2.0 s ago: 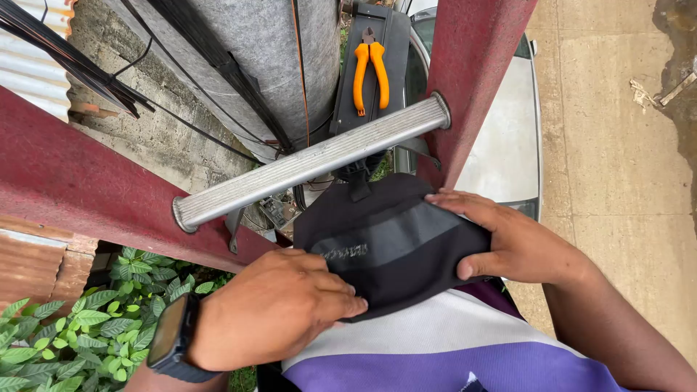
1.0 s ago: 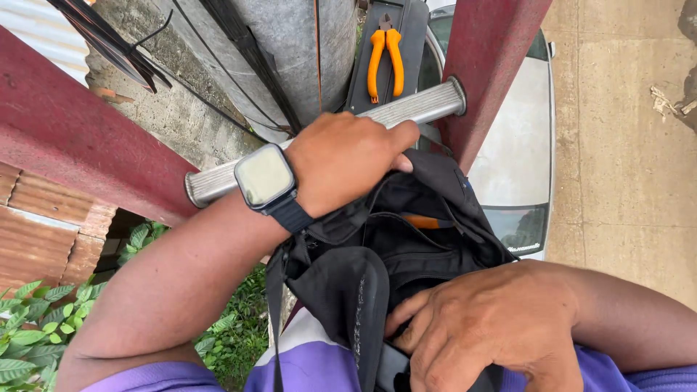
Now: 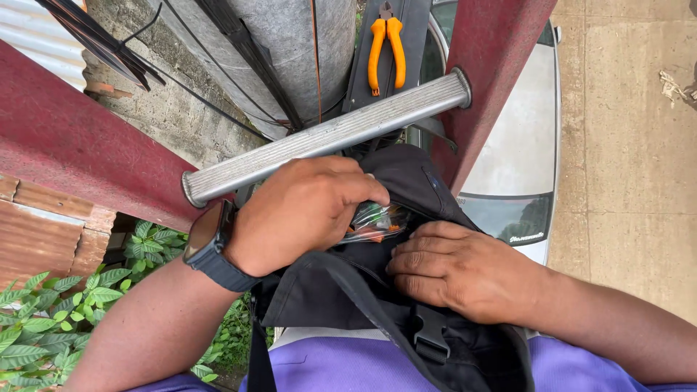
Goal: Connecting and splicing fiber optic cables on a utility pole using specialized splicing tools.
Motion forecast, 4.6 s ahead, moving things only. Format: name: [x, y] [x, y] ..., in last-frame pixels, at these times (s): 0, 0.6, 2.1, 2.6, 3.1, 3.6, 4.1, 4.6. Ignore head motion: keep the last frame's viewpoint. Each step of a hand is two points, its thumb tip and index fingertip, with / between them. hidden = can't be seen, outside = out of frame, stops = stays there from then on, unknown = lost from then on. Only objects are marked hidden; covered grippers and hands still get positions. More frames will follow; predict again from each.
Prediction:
orange fiber stripping tool: hidden hidden [361, 150] [334, 146] [328, 149] [331, 147] hidden hidden
left hand: [360, 201]/[384, 196] [362, 219]/[378, 217] [376, 169]/[385, 147] [342, 163]/[343, 157] [340, 171]/[341, 155] [340, 165]/[341, 130] unknown
right hand: [421, 290]/[398, 273] [417, 262]/[385, 245] [643, 54]/[621, 54] outside outside unknown

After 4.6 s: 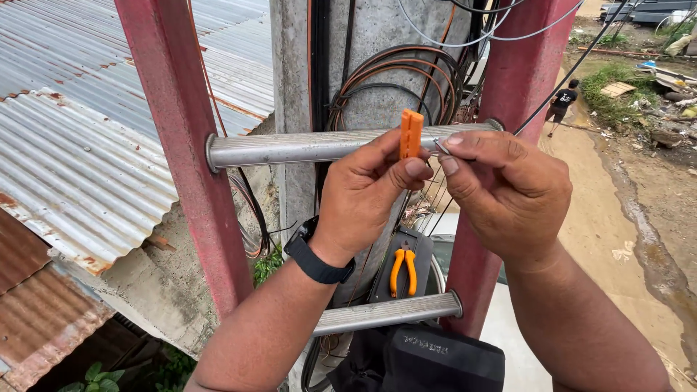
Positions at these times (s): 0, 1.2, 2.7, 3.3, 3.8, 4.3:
orange fiber stripping tool: [411, 135] [400, 126] [402, 127] [400, 125] [399, 122] [405, 126]
black fiber optic drop cable: [536, 113] [557, 152] [556, 168] [565, 176] [564, 178] [550, 172]
left hand: [415, 165]/[418, 136] [397, 148]/[420, 119] [400, 152]/[414, 123] [398, 149]/[411, 118] [396, 147]/[411, 119] [400, 150]/[417, 122]
right hand: [444, 163]/[453, 147] [467, 181]/[479, 178] [475, 195]/[483, 189] [482, 205]/[489, 195] [482, 207]/[489, 197] [469, 197]/[476, 188]

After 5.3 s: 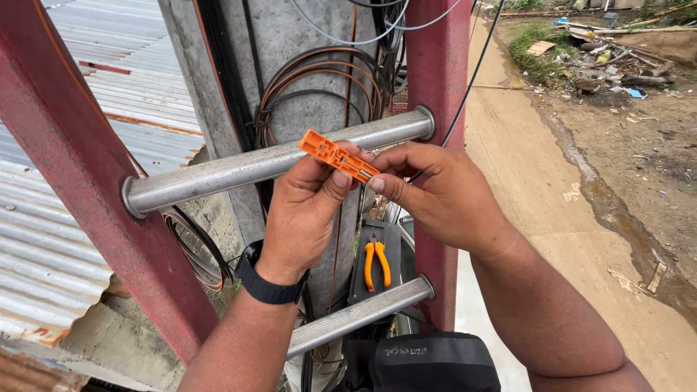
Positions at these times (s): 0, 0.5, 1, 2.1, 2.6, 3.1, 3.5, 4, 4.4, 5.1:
orange fiber stripping tool: [339, 157] [350, 152] [365, 155] [368, 168] [367, 169] [354, 167] [333, 169] [277, 171] [316, 174] [303, 168]
black fiber optic drop cable: [449, 133] [474, 113] [477, 111] [471, 123] [468, 127] [465, 132] [467, 142] [511, 161] [493, 159] [494, 162]
left hand: [345, 175]/[355, 150] [340, 168]/[364, 140] [316, 133]/[378, 138] [378, 186]/[382, 151] [376, 184]/[383, 154] [363, 179]/[360, 150] [338, 171]/[335, 146] [287, 160]/[298, 156] [371, 192]/[333, 166] [357, 183]/[317, 156]
right hand: [376, 179]/[378, 159] [381, 174]/[378, 158] [389, 167]/[391, 154] [395, 180]/[397, 164] [391, 183]/[395, 169] [386, 191]/[390, 157] [378, 194]/[387, 176] [437, 205]/[452, 190] [418, 207]/[430, 191] [422, 206]/[435, 192]

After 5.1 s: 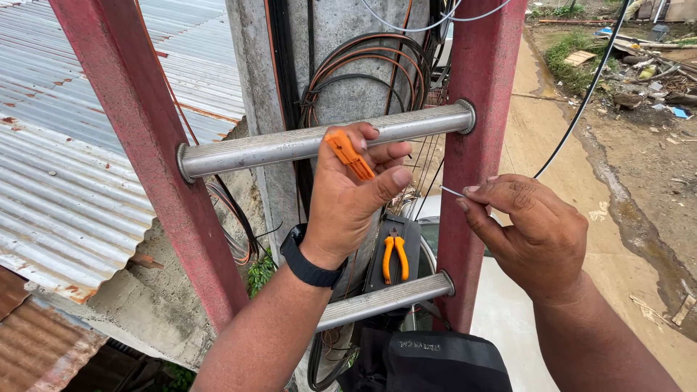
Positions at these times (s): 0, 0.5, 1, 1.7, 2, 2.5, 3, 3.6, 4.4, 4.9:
orange fiber stripping tool: [350, 156] [299, 143] [412, 170] [399, 264] [386, 275] [389, 297] [392, 298] [465, 337] [457, 325] [452, 318]
black fiber optic drop cable: [543, 167] [563, 159] [543, 137] [495, 165] [476, 175] hidden hidden hidden hidden hidden
left hand: [401, 175]/[364, 145] [353, 141]/[314, 138] [426, 189]/[430, 160] [402, 276]/[409, 248] [393, 285]/[388, 258] [393, 280]/[384, 276] [394, 287]/[385, 276] [471, 330]/[465, 333] outside/[449, 349] [472, 329]/[460, 326]
right hand: [461, 204]/[478, 191] [473, 201]/[486, 192] [484, 169]/[486, 172] [492, 177]/[485, 172] [485, 165]/[484, 168] [505, 167]/[493, 161] [526, 241]/[570, 211] [500, 368]/[487, 340] outside outside

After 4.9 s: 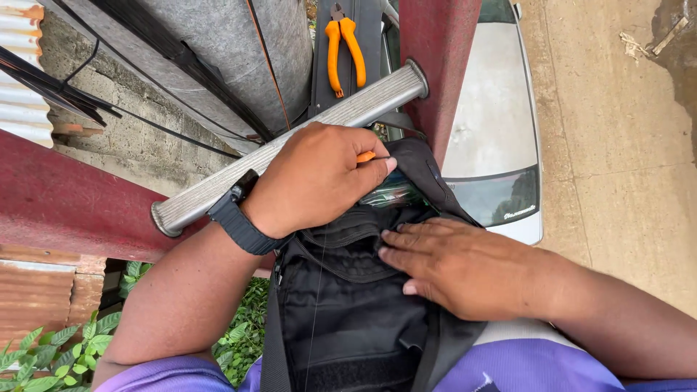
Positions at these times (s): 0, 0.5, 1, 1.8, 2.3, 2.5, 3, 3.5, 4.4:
orange fiber stripping tool: [366, 157] [376, 187] [352, 182] [360, 197] [372, 202] [369, 197] [367, 196] [364, 192] [347, 193]
clear plastic bag of connectors: [390, 193] [385, 203] [380, 214] [393, 215] [384, 207] stops
left hand: [393, 166]/[381, 163] [402, 186]/[388, 185] [381, 175]/[369, 176] [389, 187]/[373, 190] [397, 192]/[376, 195] [392, 189]/[376, 190] [387, 188]/[368, 193] [383, 187]/[363, 195] [368, 189]/[359, 190]
right hand: [408, 291]/[384, 251] [402, 237]/[399, 212] [411, 275]/[365, 252] [408, 262]/[370, 228] [426, 206]/[421, 192] [402, 200]/[400, 185] [391, 196]/[405, 169] [408, 198]/[416, 182] [416, 214]/[407, 195]

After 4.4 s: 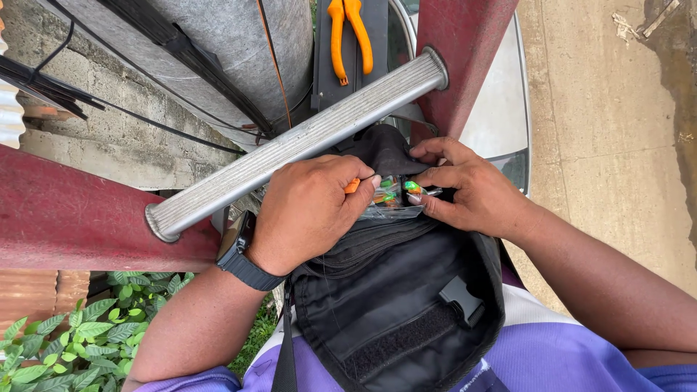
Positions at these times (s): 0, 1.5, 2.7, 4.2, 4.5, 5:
orange fiber stripping tool: [352, 186] [351, 187] [373, 175] [340, 164] [329, 173] [292, 215]
clear plastic bag of connectors: [387, 200] [387, 200] [387, 200] [422, 210] [426, 210] [402, 239]
green fiber connector: [415, 188] [442, 178] hidden hidden hidden hidden
left hand: [375, 182]/[365, 182] [374, 183]/[363, 184] [389, 175]/[368, 175] [367, 221]/[395, 187] [361, 238]/[357, 224] [340, 264]/[341, 237]
right hand: [420, 207]/[411, 186] [451, 188]/[442, 171] [430, 180]/[430, 166] [457, 206]/[442, 204] [465, 206]/[444, 198] [452, 232]/[440, 227]

